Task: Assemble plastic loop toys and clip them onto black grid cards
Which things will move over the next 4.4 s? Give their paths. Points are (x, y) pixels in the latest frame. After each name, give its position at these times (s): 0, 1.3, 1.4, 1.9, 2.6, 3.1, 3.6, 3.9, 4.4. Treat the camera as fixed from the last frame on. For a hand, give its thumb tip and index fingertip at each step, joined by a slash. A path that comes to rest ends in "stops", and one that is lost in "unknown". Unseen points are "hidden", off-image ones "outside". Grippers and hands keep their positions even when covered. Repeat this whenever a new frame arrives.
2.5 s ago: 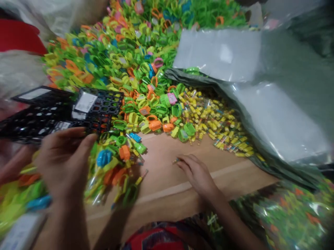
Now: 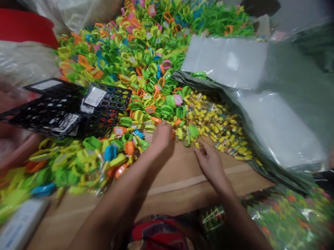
orange plastic loop: hidden (172, 147) (175, 148) (171, 147) (144, 145) (129, 142) stops
yellow plastic loop: (180, 133) (180, 133) (180, 133) (180, 133) (180, 133) (177, 125) (175, 142) (176, 140) (176, 145)
small yellow-capped pin: (197, 145) (179, 153) (181, 154) (178, 156) (158, 154) hidden hidden hidden hidden
small yellow-capped pin: hidden hidden hidden hidden hidden (193, 144) (191, 146) (184, 149) (184, 152)
right hand: (195, 148)/(196, 141) (177, 156)/(173, 153) (177, 156)/(173, 154) (177, 157)/(172, 153) (182, 154)/(177, 151) (195, 148)/(191, 140) (192, 148)/(188, 143) (184, 151)/(179, 147) (181, 156)/(180, 149)

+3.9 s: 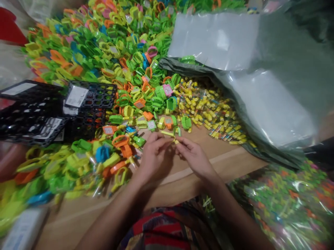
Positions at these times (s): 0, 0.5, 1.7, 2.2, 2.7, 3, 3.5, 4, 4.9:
yellow plastic loop: (168, 133) (167, 138) (83, 137) stops
green plastic loop: (151, 125) (151, 125) (152, 123) (158, 134) (159, 136) (161, 140) hidden hidden hidden
green plastic loop: (178, 131) (178, 131) (178, 131) (178, 131) (178, 131) (178, 131) (178, 131) (170, 137) (163, 144)
small yellow-capped pin: hidden hidden (165, 147) (167, 139) (167, 142) (170, 145) hidden hidden hidden
small yellow-capped pin: hidden hidden hidden hidden hidden hidden hidden (187, 135) (171, 150)
left hand: (172, 144)/(177, 142) (172, 148)/(175, 146) (157, 128)/(158, 131) (162, 144)/(166, 142) (164, 146)/(169, 149) (167, 150)/(171, 152) (148, 141)/(152, 139) (171, 140)/(172, 143) (168, 153)/(172, 150)
right hand: (176, 144)/(171, 139) (173, 149)/(172, 141) (167, 148)/(160, 144) (167, 143)/(162, 138) (168, 145)/(164, 138) (168, 147)/(164, 143) (193, 131)/(187, 131) (189, 136)/(185, 135) (173, 151)/(167, 146)

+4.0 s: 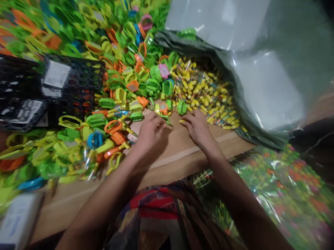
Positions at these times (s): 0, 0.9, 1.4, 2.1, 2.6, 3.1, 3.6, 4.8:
green plastic loop: (165, 122) (157, 129) (133, 121) hidden hidden hidden hidden hidden
yellow plastic loop: (158, 108) (158, 108) (158, 108) (157, 107) (161, 117) (161, 120) (131, 117) hidden
orange plastic loop: (164, 109) (164, 109) (164, 109) (164, 109) (164, 109) (164, 109) (164, 109) (161, 118)
small yellow-capped pin: (182, 122) (166, 135) (147, 130) hidden hidden hidden hidden hidden
small yellow-capped pin: hidden hidden hidden (186, 121) (171, 124) (170, 128) (145, 123) hidden
left hand: (166, 126)/(167, 128) (163, 138)/(167, 135) (137, 134)/(140, 132) (157, 112)/(157, 114) (167, 128)/(172, 125) (166, 131)/(168, 133) (133, 128)/(140, 124) (164, 123)/(163, 126)
right hand: (184, 122)/(181, 121) (168, 137)/(161, 132) (171, 129)/(166, 125) (186, 121)/(183, 119) (172, 125)/(167, 122) (168, 132)/(165, 125) (186, 126)/(182, 122) (196, 115)/(186, 112)

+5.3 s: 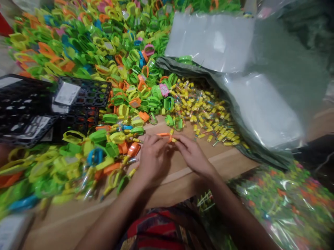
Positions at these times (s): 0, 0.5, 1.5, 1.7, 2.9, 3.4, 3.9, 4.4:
orange plastic loop: (164, 135) (163, 137) (101, 155) stops
green plastic loop: (170, 121) (170, 121) (170, 121) (169, 120) (170, 130) (173, 137) hidden hidden
small yellow-capped pin: hidden hidden hidden (195, 132) (176, 134) (177, 143) hidden hidden
left hand: (169, 144)/(173, 141) (170, 148)/(172, 147) (135, 130)/(140, 128) (170, 124)/(169, 130) (173, 134)/(167, 136) (176, 141)/(172, 141) (124, 119)/(125, 118) (159, 126)/(160, 129)
right hand: (176, 142)/(170, 137) (174, 144)/(168, 138) (197, 133)/(195, 134) (193, 135)/(194, 133) (177, 142)/(176, 143) (176, 145)/(173, 144) (183, 133)/(181, 133) (180, 137)/(180, 130)

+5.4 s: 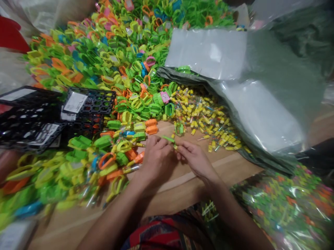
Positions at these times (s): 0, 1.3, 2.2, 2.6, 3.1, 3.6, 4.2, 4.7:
orange plastic loop: (152, 130) (155, 139) (156, 141) (104, 151) stops
yellow plastic loop: hidden hidden hidden (139, 127) (139, 127) (144, 127) (166, 135) (167, 142)
small yellow-capped pin: hidden (169, 145) (165, 151) hidden hidden hidden hidden hidden
small yellow-capped pin: hidden hidden hidden hidden (187, 142) (178, 145) (175, 143) (175, 147)
left hand: (176, 152)/(176, 154) (162, 144)/(164, 145) (156, 152)/(161, 150) (132, 135)/(135, 135) (143, 144)/(140, 145) (148, 133)/(150, 130) (168, 145)/(174, 146) (169, 153)/(171, 156)
right hand: (176, 147)/(172, 146) (170, 146)/(167, 143) (172, 149)/(169, 145) (198, 139)/(199, 140) (186, 145)/(184, 139) (177, 146)/(173, 142) (174, 146)/(171, 140) (172, 151)/(169, 146)

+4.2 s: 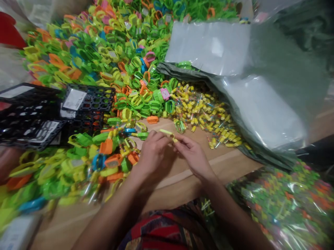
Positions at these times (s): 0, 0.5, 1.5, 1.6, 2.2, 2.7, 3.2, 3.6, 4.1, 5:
yellow plastic loop: (166, 132) (167, 139) hidden hidden hidden hidden hidden hidden hidden hidden
yellow plastic loop: hidden hidden hidden (145, 118) (167, 135) (166, 134) (167, 139) hidden hidden hidden
orange plastic loop: (152, 119) (152, 119) (152, 119) (152, 119) (152, 119) (152, 119) (152, 119) (152, 119) (160, 122) (170, 135)
small yellow-capped pin: hidden hidden (184, 139) (178, 140) (174, 141) (174, 144) (173, 146) hidden hidden hidden
left hand: (168, 142)/(174, 143) (169, 150)/(171, 153) (145, 122)/(146, 124) (150, 122)/(151, 123) (168, 142)/(169, 142) (169, 143)/(171, 145) (167, 148)/(168, 151) (142, 121)/(147, 123) (160, 126)/(159, 127) (173, 135)/(169, 137)
right hand: (174, 143)/(171, 137) (172, 148)/(170, 143) (183, 141)/(182, 139) (179, 142)/(176, 138) (174, 142)/(170, 140) (175, 144)/(170, 141) (175, 145)/(170, 147) (191, 131)/(189, 128) (178, 138)/(175, 135) (176, 142)/(171, 139)

